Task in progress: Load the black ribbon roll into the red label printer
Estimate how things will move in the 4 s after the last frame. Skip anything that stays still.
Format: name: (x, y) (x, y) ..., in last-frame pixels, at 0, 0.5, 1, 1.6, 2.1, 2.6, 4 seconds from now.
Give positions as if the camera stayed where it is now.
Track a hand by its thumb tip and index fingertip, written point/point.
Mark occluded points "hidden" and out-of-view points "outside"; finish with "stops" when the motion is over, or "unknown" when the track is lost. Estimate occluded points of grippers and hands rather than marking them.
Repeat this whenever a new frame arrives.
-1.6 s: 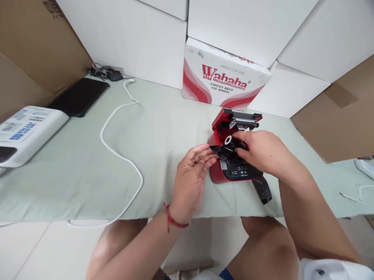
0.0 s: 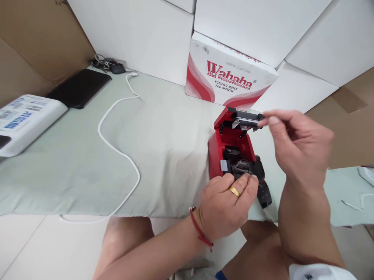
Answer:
red and black label printer with hinged lid: (234, 149) (232, 154) (238, 155) (238, 157) (239, 153) (241, 165) (241, 165)
black ribbon roll with white core: (233, 156) (240, 171) (244, 174) (246, 165) (247, 151) hidden (203, 156)
black ribbon roll with white core: (264, 193) (264, 193) (264, 193) (264, 193) (264, 193) (264, 193) (283, 163)
left hand: (243, 188)/(257, 179) (244, 196)/(260, 184) (224, 161)/(234, 157) (225, 165)/(210, 128) (222, 158)/(215, 136) (150, 140)/(134, 149) (207, 171)/(218, 171)
right hand: (263, 121)/(255, 114) (255, 161)/(244, 152) (253, 169)/(245, 158) (253, 175)/(256, 161) (262, 153)/(259, 153) unknown

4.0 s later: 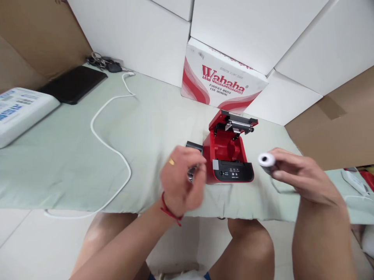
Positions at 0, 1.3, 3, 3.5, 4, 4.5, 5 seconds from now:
black ribbon roll with white core: (270, 163) (234, 172) (247, 171) (247, 171) (234, 175) (231, 176) (234, 165)
left hand: (198, 167)/(207, 167) (235, 192)/(245, 190) (196, 149)/(206, 138) (212, 152)/(206, 135) (215, 161)/(212, 132) (215, 160)/(207, 127) (191, 147)/(196, 137)
right hand: (273, 174)/(263, 163) (257, 139)/(247, 134) unknown

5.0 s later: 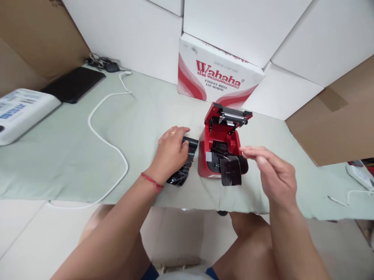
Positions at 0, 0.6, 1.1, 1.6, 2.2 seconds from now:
black ribbon roll with white core: (186, 154) (190, 152) (183, 133) (212, 144) (225, 146)
black ribbon roll with white core: (224, 157) (223, 147) (246, 172) (234, 187) (234, 187)
left hand: (186, 141)/(191, 132) (180, 148)/(188, 143) (180, 127)/(180, 129) (210, 144)/(210, 141) (201, 166)/(214, 159)
right hand: (258, 159)/(243, 154) (227, 147)/(224, 146) (253, 164)/(253, 165) (223, 148)/(212, 134) (229, 145)/(222, 142)

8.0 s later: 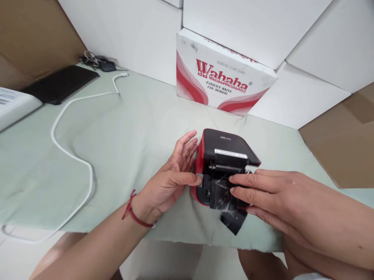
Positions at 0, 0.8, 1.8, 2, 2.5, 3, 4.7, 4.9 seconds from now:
black ribbon roll with white core: (224, 194) (227, 167) (169, 171) (167, 174) (169, 177) (161, 167) stops
black ribbon roll with white core: (233, 220) (233, 220) (233, 220) (246, 202) (263, 199) (225, 161) (238, 193) (238, 193)
left hand: (203, 181)/(197, 131) (206, 179)/(205, 153) (178, 153)/(168, 162) (173, 154)/(166, 153) (179, 154)/(179, 150) (191, 196)/(210, 181) (194, 181)/(214, 167) (196, 178)/(208, 163)
right hand: (254, 202)/(230, 210) (225, 164)/(215, 157) (267, 172)/(269, 175) (252, 178)/(256, 175) (260, 204)/(255, 201) (225, 160)/(222, 162) unknown

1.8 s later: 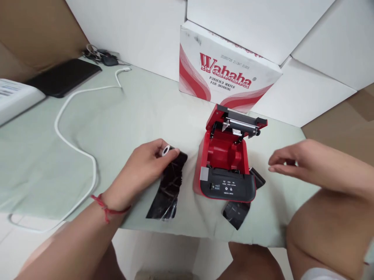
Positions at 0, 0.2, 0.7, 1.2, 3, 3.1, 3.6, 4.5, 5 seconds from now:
black ribbon roll with white core: (172, 165) (169, 169) (171, 171) (164, 160) stops
black ribbon roll with white core: (244, 202) (247, 198) (265, 194) (228, 155) (242, 186) (242, 186) (232, 192) (230, 172) (228, 162)
left hand: (181, 148)/(171, 156) (176, 149)/(169, 147) (182, 148)/(182, 145) (194, 189)/(213, 174) (197, 174)/(218, 160) (200, 171)/(212, 156) (205, 171)/(200, 126) (206, 171)/(206, 139) (174, 153)/(179, 149)
right hand: (270, 168)/(272, 171) (254, 174)/(258, 172) (263, 199)/(258, 197) (228, 155)/(225, 157) unknown

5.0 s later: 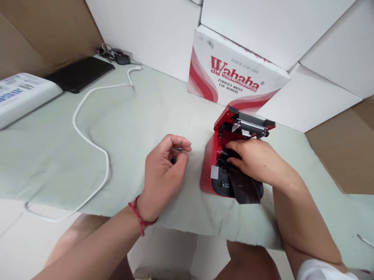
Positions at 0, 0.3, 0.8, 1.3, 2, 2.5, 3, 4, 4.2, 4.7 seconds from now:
black ribbon roll with white core: (175, 157) (175, 157) (172, 166) (192, 175) (243, 165) (233, 160) (233, 165) (242, 183) stops
black ribbon roll with white core: (234, 163) (249, 162) (259, 196) (253, 216) stops
left hand: (185, 151)/(189, 148) (172, 153)/(186, 142) (175, 158)/(180, 150) (197, 173)/(200, 155) (207, 155)/(209, 154) (225, 200)/(237, 191) (227, 197)/(240, 198) (218, 189)/(231, 168) (214, 176)/(229, 150) (217, 170)/(212, 141)
right hand: (233, 156)/(228, 154) (258, 167)/(244, 158) (259, 171)/(249, 171) (297, 175)/(280, 167) (254, 172)/(242, 160) (240, 155)/(232, 152) (268, 145)/(255, 139) (259, 175)/(246, 180) (256, 170)/(243, 173) (269, 198)/(236, 180)

